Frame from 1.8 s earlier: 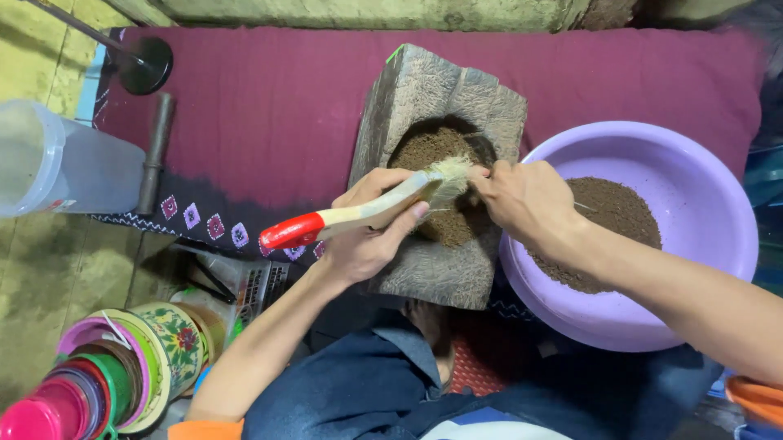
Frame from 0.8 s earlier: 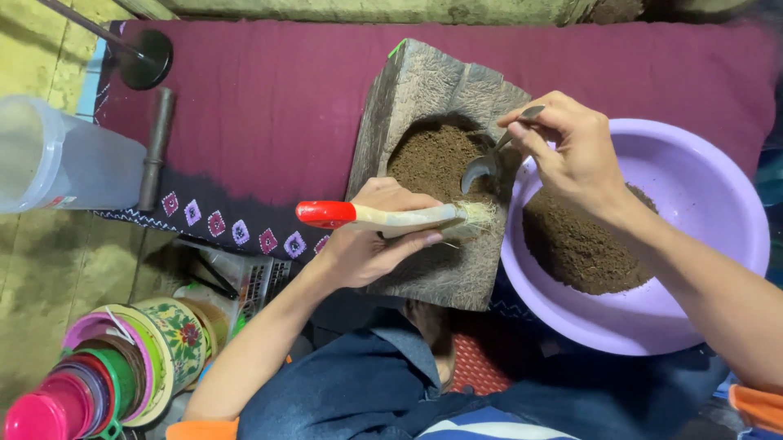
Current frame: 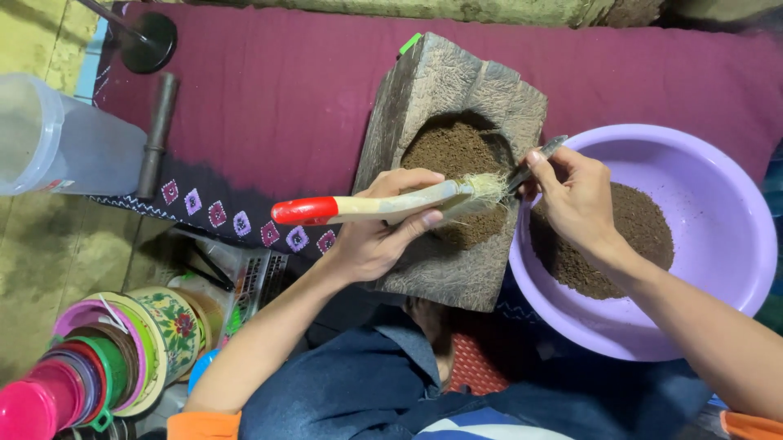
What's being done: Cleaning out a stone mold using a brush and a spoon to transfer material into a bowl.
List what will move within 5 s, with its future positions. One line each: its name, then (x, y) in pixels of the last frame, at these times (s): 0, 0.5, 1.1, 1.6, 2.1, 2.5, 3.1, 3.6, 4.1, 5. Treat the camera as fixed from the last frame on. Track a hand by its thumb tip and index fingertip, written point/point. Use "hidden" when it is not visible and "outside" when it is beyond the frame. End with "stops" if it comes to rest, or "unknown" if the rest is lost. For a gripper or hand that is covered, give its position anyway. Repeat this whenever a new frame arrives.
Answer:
wooden paintbrush with red-tipped handle: (391, 207) (468, 263) (477, 226) (388, 189) (377, 174) (484, 248) (502, 214) (430, 186) (417, 185) (374, 170)
metal spoon: (524, 169) (522, 173) (525, 167) (547, 144) (680, 190) (680, 251) (677, 261) (657, 200) (650, 235) (511, 172)
left hand: (445, 214)/(445, 180) (470, 281)/(462, 263) (475, 246)/(469, 229) (441, 200)/(439, 176) (418, 187)/(418, 158) (475, 269)/(492, 245) (499, 228)/(505, 216) (453, 202)/(456, 176) (450, 201)/(453, 176) (419, 175)/(414, 160)
right hand: (533, 155)/(522, 167) (534, 151)/(525, 166) (536, 148)/(524, 159) (563, 127)/(546, 133) (726, 171)/(707, 172) (709, 252)/(710, 248) (715, 263)/(714, 262) (697, 197)/(688, 193) (669, 264)/(675, 260) (538, 175)/(533, 165)

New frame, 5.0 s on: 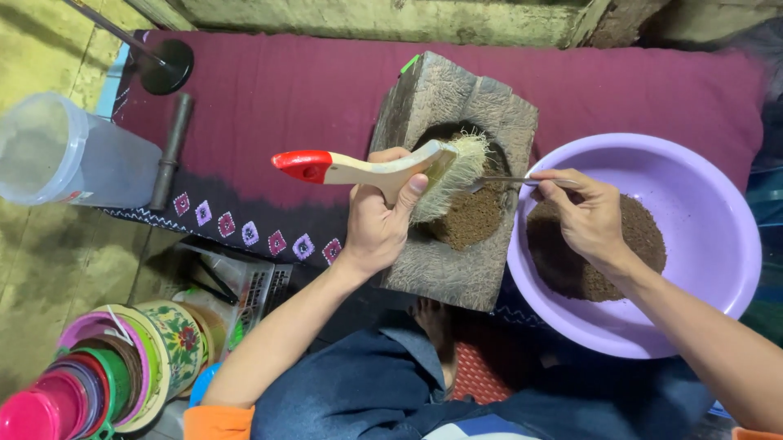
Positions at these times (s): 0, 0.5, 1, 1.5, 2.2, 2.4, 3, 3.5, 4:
wooden paintbrush with red-tipped handle: (385, 174) (396, 180) (463, 233) (467, 219) (424, 182) (396, 166) (411, 178) (482, 193) (493, 222)
metal spoon: (511, 180) (521, 202) (528, 201) (512, 200) (533, 182) (550, 185) (679, 240) (681, 256) (672, 263)
left hand: (427, 177)/(422, 165) (437, 189)/(431, 176) (477, 254)/(455, 236) (479, 239)/(448, 228) (453, 195)/(447, 186) (417, 174)/(422, 163) (441, 193)/(442, 171) (480, 213)/(466, 204) (472, 237)/(466, 228)
right hand: (537, 183)/(532, 173) (547, 196)/(536, 194) (546, 190)/(533, 193) (526, 185)/(513, 194) (558, 166)/(546, 169) (586, 166)/(574, 170) (695, 266)/(700, 258) (704, 276)/(710, 270) (699, 282)/(706, 275)

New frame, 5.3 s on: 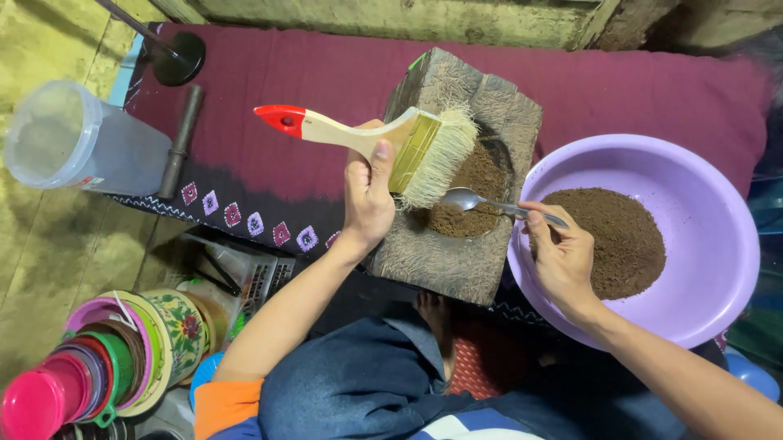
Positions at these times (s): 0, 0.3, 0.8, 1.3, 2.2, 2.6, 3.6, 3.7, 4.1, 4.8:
wooden paintbrush with red-tipped handle: (373, 139) (379, 141) (400, 150) (496, 222) (416, 159) (405, 155) (387, 157) (386, 158) (389, 159) (404, 167)
metal spoon: (504, 207) (507, 226) (497, 215) (544, 203) (658, 256) (637, 206) (510, 157) (510, 160) (515, 202) (509, 187)
left hand: (384, 145)/(400, 140) (390, 145)/(406, 142) (411, 159)/(422, 151) (488, 243)/(471, 223) (437, 174)/(444, 148) (424, 169)/(437, 136) (402, 164)/(413, 122) (403, 167)/(413, 124) (410, 167)/(419, 126) (428, 179)/(438, 149)
right hand: (528, 217)/(517, 207) (535, 234)/(522, 225) (520, 208)/(507, 207) (564, 196)/(554, 197) (676, 287)/(679, 274) (664, 225)/(664, 214) (518, 174)/(508, 159) (521, 181)/(512, 168) (531, 224)/(522, 206) (529, 167)/(517, 175)

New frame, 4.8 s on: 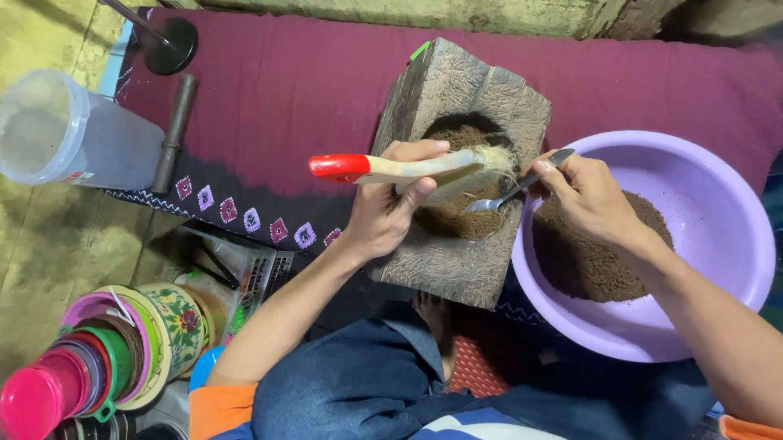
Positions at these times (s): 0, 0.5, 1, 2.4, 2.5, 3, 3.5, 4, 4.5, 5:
wooden paintbrush with red-tipped handle: (410, 170) (503, 222) (456, 174) (469, 182) (454, 171) (437, 177) (499, 205) (522, 202) (383, 136) (359, 130)
metal spoon: (517, 188) (561, 173) (527, 201) (718, 257) (705, 252) (665, 236) (606, 224) (617, 225) (540, 190) (508, 177)
left hand: (435, 183)/(446, 151) (501, 241)/(495, 218) (478, 184)/(465, 172) (480, 191)/(471, 182) (469, 185)/(465, 168) (465, 188)/(465, 148) (499, 222)/(503, 197) (515, 214)/(505, 213) (414, 141)/(413, 104) (382, 129)/(379, 101)
right hand: (539, 168)/(526, 176) (544, 176)/(528, 194) (547, 182)/(530, 200) (774, 260)/(747, 258) (745, 265)/(733, 256) (693, 268)/(692, 255) (637, 241)/(633, 229) (656, 245)/(647, 231) (562, 214)/(569, 203) (526, 208)/(524, 183)

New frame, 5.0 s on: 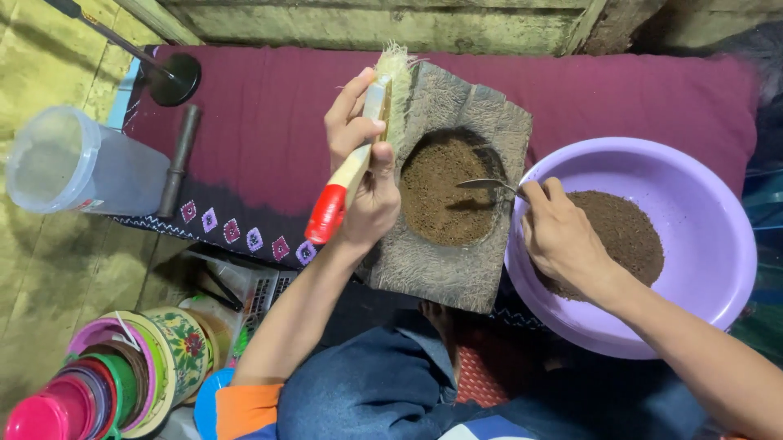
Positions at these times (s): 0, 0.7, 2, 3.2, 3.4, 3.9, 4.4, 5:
wooden paintbrush with red-tipped handle: (365, 147) (399, 122) (405, 124) (394, 115) (396, 115) stops
metal spoon: (507, 186) (442, 151) (434, 163) (422, 195) (426, 163) (435, 167) (428, 205) (424, 193)
left hand: (386, 144)/(382, 119) (416, 140)/(407, 92) (423, 131)/(414, 98) (413, 123)/(402, 94) (417, 123)/(404, 91) (415, 123)/(404, 93) (419, 125)/(407, 94) (421, 126)/(411, 96)
right hand: (526, 214)/(521, 191) (466, 173)/(456, 145) (457, 180)/(452, 171) (449, 204)/(447, 197) (444, 177)/(446, 170) (461, 182)/(457, 171) (460, 209)/(452, 205) (454, 201)/(447, 197)

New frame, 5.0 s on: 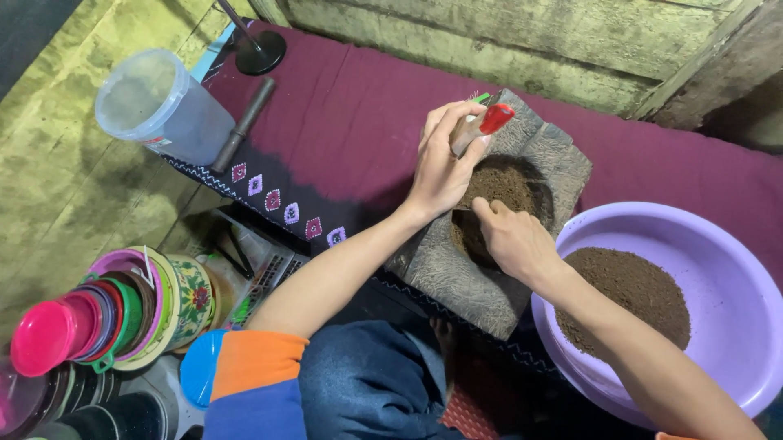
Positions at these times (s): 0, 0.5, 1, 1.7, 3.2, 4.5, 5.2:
metal spoon: (465, 208) (476, 182) (459, 226) (455, 226) (455, 231) (595, 260) (458, 230)
right hand: (492, 222)/(486, 217) (489, 203)/(487, 196) (500, 232)/(487, 219) (499, 231)/(484, 219) (496, 237)/(484, 224) (518, 239)/(505, 228) (489, 241)/(484, 224)

